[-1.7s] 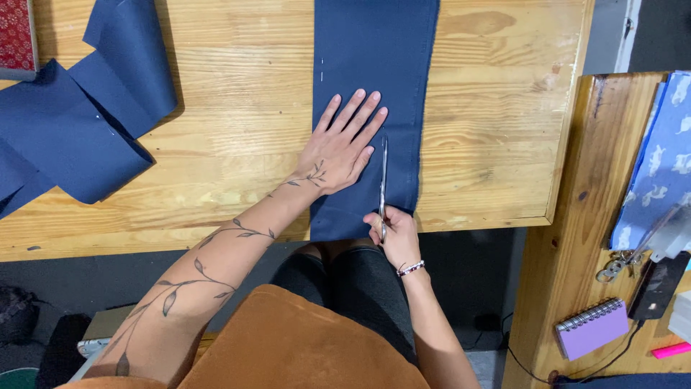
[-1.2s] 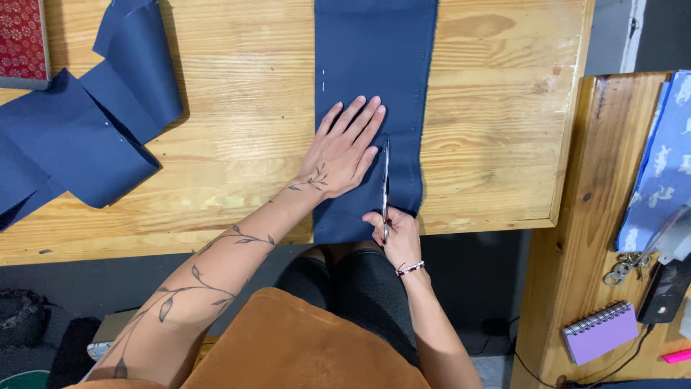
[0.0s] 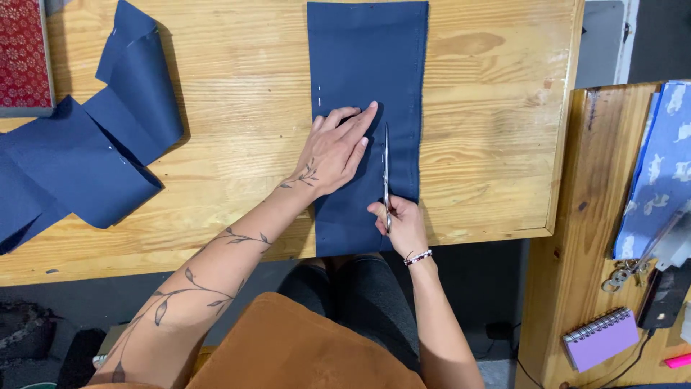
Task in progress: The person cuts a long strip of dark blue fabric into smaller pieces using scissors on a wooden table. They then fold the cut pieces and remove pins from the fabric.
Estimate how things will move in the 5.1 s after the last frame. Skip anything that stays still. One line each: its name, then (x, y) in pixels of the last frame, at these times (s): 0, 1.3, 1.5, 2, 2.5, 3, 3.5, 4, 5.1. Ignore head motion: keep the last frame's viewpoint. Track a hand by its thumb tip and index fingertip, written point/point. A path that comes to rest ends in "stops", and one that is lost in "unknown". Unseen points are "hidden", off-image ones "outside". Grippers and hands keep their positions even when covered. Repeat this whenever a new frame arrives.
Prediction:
metal scissors: (387, 184) (386, 177) (384, 173) (387, 165) (385, 166) (385, 162) (386, 161) (386, 162) (390, 148)
left hand: (362, 139)/(377, 107) outside/(381, 1) outside outside outside stops
right hand: (366, 201)/(378, 224) (370, 198)/(386, 209) (367, 192)/(381, 206) (369, 188)/(385, 202) (363, 192)/(384, 205) (372, 192)/(375, 198) (365, 187)/(383, 202) (366, 187)/(385, 201) (376, 173)/(376, 187)

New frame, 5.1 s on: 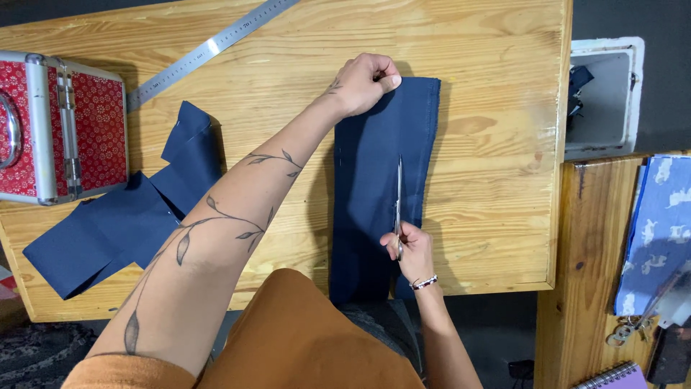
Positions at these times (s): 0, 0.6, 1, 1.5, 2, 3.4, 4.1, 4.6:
metal scissors: (398, 211) (399, 201) (401, 193) (402, 191) (404, 177) (404, 148) (399, 141) (442, 125)
wide dark blue fabric strip: (376, 189) (376, 188) (376, 190) (375, 189) (374, 190) (372, 191) (368, 192) (376, 205)
left hand: (397, 80)/(390, 87) (400, 80)/(394, 88) (402, 80)/(395, 88) (401, 79)/(396, 87) (402, 79)/(398, 87) (401, 78)/(395, 89) (396, 80)/(393, 88) (399, 144)/(402, 109)
right hand: (386, 233)/(386, 245) (381, 224)/(385, 237) (390, 217)/(388, 227) (383, 214)/(384, 224) (386, 200)/(387, 208) (386, 171)/(385, 179) (378, 159)/(390, 180) (418, 136)/(407, 157)

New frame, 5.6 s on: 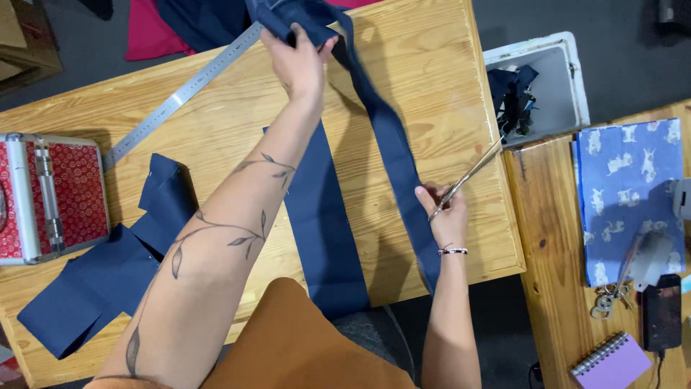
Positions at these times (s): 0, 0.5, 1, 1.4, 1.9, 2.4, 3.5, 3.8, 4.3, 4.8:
metal scissors: (464, 180) (462, 204) (459, 225) (437, 179) (580, 114) (427, 208) (370, 241) (385, 193) (394, 216) (424, 216)
wide dark blue fabric strip: (322, 221) (322, 221) (322, 221) (322, 221) (322, 221) (326, 222) (320, 214) (321, 220) (315, 278) (326, 277)
narrow dark blue fabric offcut: (383, 124) (453, 132) (455, 151) (457, 132) (519, 99) stops
left hand: (295, 23)/(280, 19) (407, 191)/(417, 169) (365, 231)/(370, 232) (348, 242)/(354, 247) (341, 254)/(346, 255) (320, 267)/(294, 238) (291, 230)/(282, 215) (318, 316)/(315, 279) (310, 267)/(305, 245) (288, 242)/(307, 228)
right hand: (419, 190)/(437, 195) (431, 166)/(462, 150) (471, 261)/(477, 256) (420, 203)/(429, 202) (542, 111)/(543, 115) (414, 206)/(415, 207) (349, 251)/(370, 256) (351, 208)/(366, 211) (370, 244)/(385, 238) (375, 249)/(397, 243)

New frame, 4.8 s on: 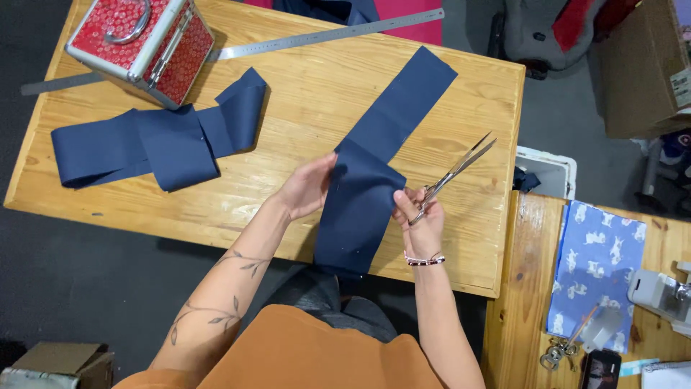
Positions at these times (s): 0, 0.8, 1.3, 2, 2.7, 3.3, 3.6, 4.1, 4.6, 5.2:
metal scissors: (448, 178) (459, 158) (468, 171) (440, 209) (463, 205) (540, 237) (548, 246) (456, 190) (375, 249) (369, 241)
wide dark blue fabric strip: (373, 168) (371, 154) (376, 158) (370, 152) (377, 165) (401, 192) (403, 192) (391, 168) (388, 153) (386, 151)
left hand: (334, 156)/(351, 156) (330, 211)/(346, 179) (347, 216)/(363, 171) (339, 211)/(357, 145) (333, 217)/(354, 163) (299, 214)/(314, 201) (304, 195)/(310, 187) (328, 187)/(329, 176) (327, 179)/(331, 161) (320, 183)/(328, 166)
right hand: (398, 192)/(416, 197) (409, 165)/(424, 174) (416, 173)/(433, 182) (378, 212)/(405, 208) (399, 197)/(425, 200) (490, 212)/(501, 226) (497, 220)/(508, 235) (427, 211)/(437, 212) (394, 281)/(374, 286) (392, 269)/(374, 278)

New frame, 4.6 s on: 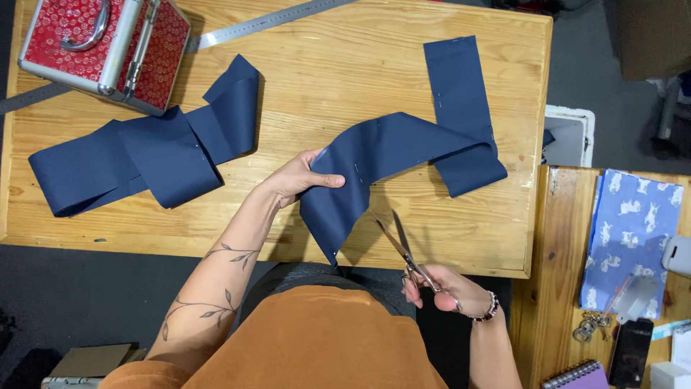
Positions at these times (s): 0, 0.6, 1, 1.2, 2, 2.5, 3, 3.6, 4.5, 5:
metal scissors: (410, 261) (402, 253) (394, 246) (393, 248) (377, 258) (376, 251) (402, 254) (409, 255) (411, 252) (410, 249)
wide dark blue fabric strip: (410, 146) (409, 145) (393, 156) (393, 156) (396, 152) (402, 151) (411, 168) (409, 171) (411, 179) (411, 178)
left hand: (346, 184)/(347, 161) (340, 191)/(345, 168) (308, 215)/(312, 189) (317, 210)/(309, 192) (324, 199)/(327, 190) (330, 222)/(337, 200) (332, 218)/(347, 198) (347, 221)/(359, 197) stops
right hand: (441, 302)/(411, 297) (436, 288)/(410, 288) (394, 263)/(400, 275) (395, 266)/(398, 277) (383, 282)/(391, 288) (384, 277)/(384, 278) (430, 308)/(416, 290) (424, 318)/(433, 296) (414, 312)/(434, 297) (413, 302)/(436, 294)

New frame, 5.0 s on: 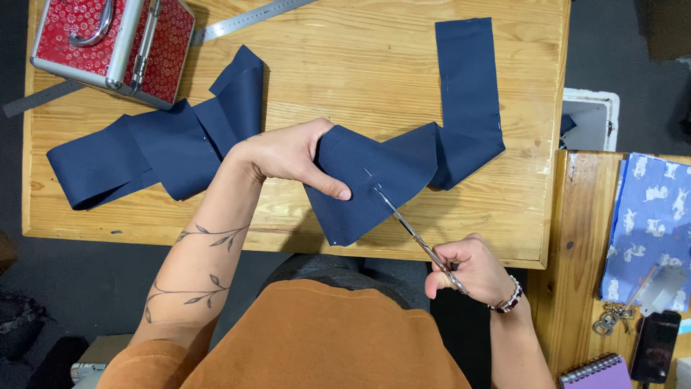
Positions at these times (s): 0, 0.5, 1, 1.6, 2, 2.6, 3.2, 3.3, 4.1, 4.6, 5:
metal scissors: (417, 238) (415, 235) (414, 236) (411, 232) (409, 231) (404, 228) (399, 226) (399, 226) (397, 222) stops
left hand: (352, 205)/(363, 180) (354, 207)/(367, 182) (358, 212)/(372, 189) (366, 219)/(380, 196) (365, 221)/(381, 199) (368, 226)/(373, 205) (369, 230)/(385, 202) (369, 231)/(384, 203) (351, 210)/(385, 171) (352, 215)/(390, 165) (356, 216)/(395, 167)
right hand: (420, 292)/(444, 283) (418, 291)/(439, 284) (419, 289)/(438, 285) (417, 286)/(433, 284) (413, 280)/(429, 280) (409, 280)/(427, 277) (400, 279)/(419, 274) (400, 280)/(419, 274) (407, 284)/(421, 270) (397, 280)/(417, 273) (391, 274)/(411, 272)

